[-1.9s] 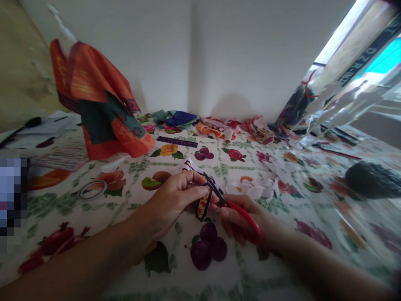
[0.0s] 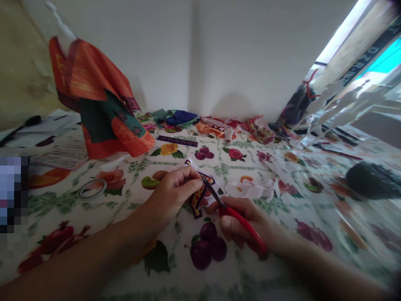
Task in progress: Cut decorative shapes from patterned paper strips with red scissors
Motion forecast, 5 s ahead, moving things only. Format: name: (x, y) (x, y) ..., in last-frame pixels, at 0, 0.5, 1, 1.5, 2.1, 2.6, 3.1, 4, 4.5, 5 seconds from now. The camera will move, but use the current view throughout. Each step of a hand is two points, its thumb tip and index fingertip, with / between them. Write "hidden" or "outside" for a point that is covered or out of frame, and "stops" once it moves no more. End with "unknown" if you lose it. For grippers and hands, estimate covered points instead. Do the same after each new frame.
right hand: (218, 223)/(209, 222) (218, 221)/(209, 221) (218, 220)/(209, 222) (217, 220)/(210, 223) (217, 222)/(212, 226) (217, 220)/(211, 225) (216, 220)/(213, 226) (215, 219)/(221, 229) (215, 221)/(224, 230) (215, 222)/(219, 231)

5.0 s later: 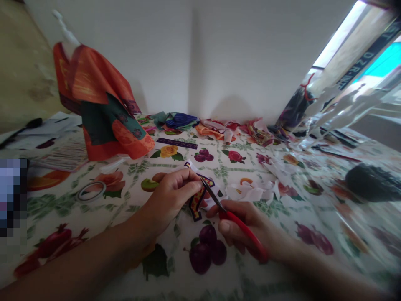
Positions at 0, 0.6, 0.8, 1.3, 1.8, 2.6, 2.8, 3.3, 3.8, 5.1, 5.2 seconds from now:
red-handled scissors: (229, 216) (229, 215) (229, 215) (229, 215) (229, 215) (229, 216) (229, 215) (235, 199) (229, 203) (235, 196) (234, 197)
purple and yellow patterned paper strip: (197, 202) (197, 203) (196, 203) (196, 203) (197, 203) (196, 202) (196, 202) (198, 200) (204, 195) (211, 198) (210, 198)
left hand: (207, 183)/(202, 189) (207, 183)/(202, 190) (206, 183)/(201, 190) (205, 184)/(200, 190) (206, 183)/(200, 190) (207, 183)/(200, 190) (208, 183)/(200, 190) (209, 181)/(203, 185) (210, 181)/(202, 181) (202, 181)/(194, 179) (201, 180)/(192, 176)
right hand: (215, 224)/(219, 234) (215, 225)/(214, 230) (215, 223)/(216, 233) (214, 223)/(218, 234) (214, 223)/(218, 236) (213, 222)/(211, 231) (214, 224)/(214, 234) (220, 194)/(216, 201) (215, 223)/(212, 190) (222, 210)/(214, 198) (222, 213)/(215, 199)

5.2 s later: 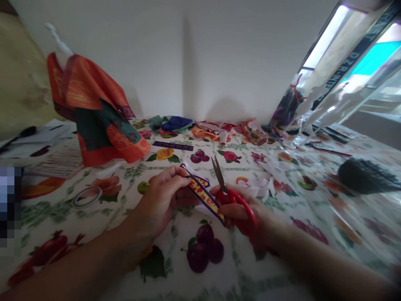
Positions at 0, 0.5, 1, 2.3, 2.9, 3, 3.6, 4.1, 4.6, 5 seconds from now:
red-handled scissors: (228, 196) (226, 198) (225, 199) (228, 200) (222, 211) stops
white paper sheet with patterned strips: (198, 187) (190, 191) (187, 190) (187, 190) hidden hidden hidden hidden hidden hidden
purple and yellow patterned paper strip: (205, 197) (189, 181) (171, 168) (178, 194) (195, 205) (195, 204) (197, 199) stops
left hand: (195, 180)/(186, 177) (184, 168)/(174, 164) (165, 154)/(158, 151) (190, 174)/(185, 172) (203, 188)/(198, 192) (202, 188)/(197, 193) (205, 191)/(202, 194) (204, 187)/(201, 191) stops
right hand: (216, 211)/(210, 199) (213, 209)/(210, 195) (211, 211)/(209, 197) (215, 208)/(209, 200) (210, 221)/(212, 218) (210, 223)/(209, 217) stops

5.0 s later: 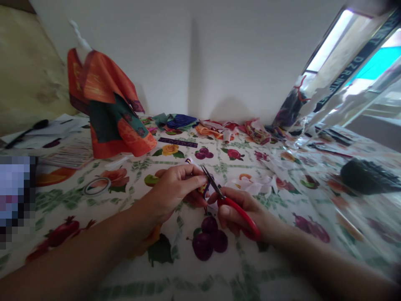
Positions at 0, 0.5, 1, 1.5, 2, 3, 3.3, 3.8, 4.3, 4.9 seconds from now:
purple and yellow patterned paper strip: (203, 188) (203, 188) (202, 188) (204, 186) (203, 179) (207, 185) stops
left hand: (210, 178)/(207, 181) (212, 178)/(208, 182) (210, 176)/(207, 182) (210, 175)/(205, 177) (206, 169)/(203, 171) (209, 175)/(207, 179) stops
right hand: (217, 208)/(212, 209) (216, 209)/(212, 209) (215, 207)/(212, 210) (217, 191)/(213, 195) (214, 199)/(211, 200) (217, 212)/(224, 217) (217, 213)/(220, 215) (214, 213)/(224, 216) (214, 214)/(223, 216) (214, 211)/(219, 214)

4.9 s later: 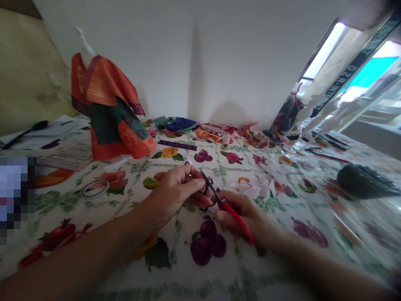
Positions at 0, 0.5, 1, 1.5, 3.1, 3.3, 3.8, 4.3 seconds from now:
red-handled scissors: (224, 206) (224, 206) (229, 195) (232, 188) (237, 174) (245, 180) (239, 178) (237, 176)
purple and yellow patterned paper strip: (205, 188) (205, 188) (204, 185) (198, 177) (148, 179) (148, 179) (148, 179) hidden
left hand: (210, 180)/(206, 183) (209, 180)/(205, 183) (211, 177)/(201, 180) (206, 174)/(199, 171) (166, 155)/(165, 151) (143, 161)/(144, 156) (75, 196)/(81, 200) unknown
right hand: (212, 215)/(218, 218) (213, 215)/(225, 219) (216, 197)/(214, 202) (221, 188)/(218, 191) (237, 184)/(233, 172) (242, 179)/(238, 167) (237, 186)/(235, 169) (235, 184)/(232, 166)

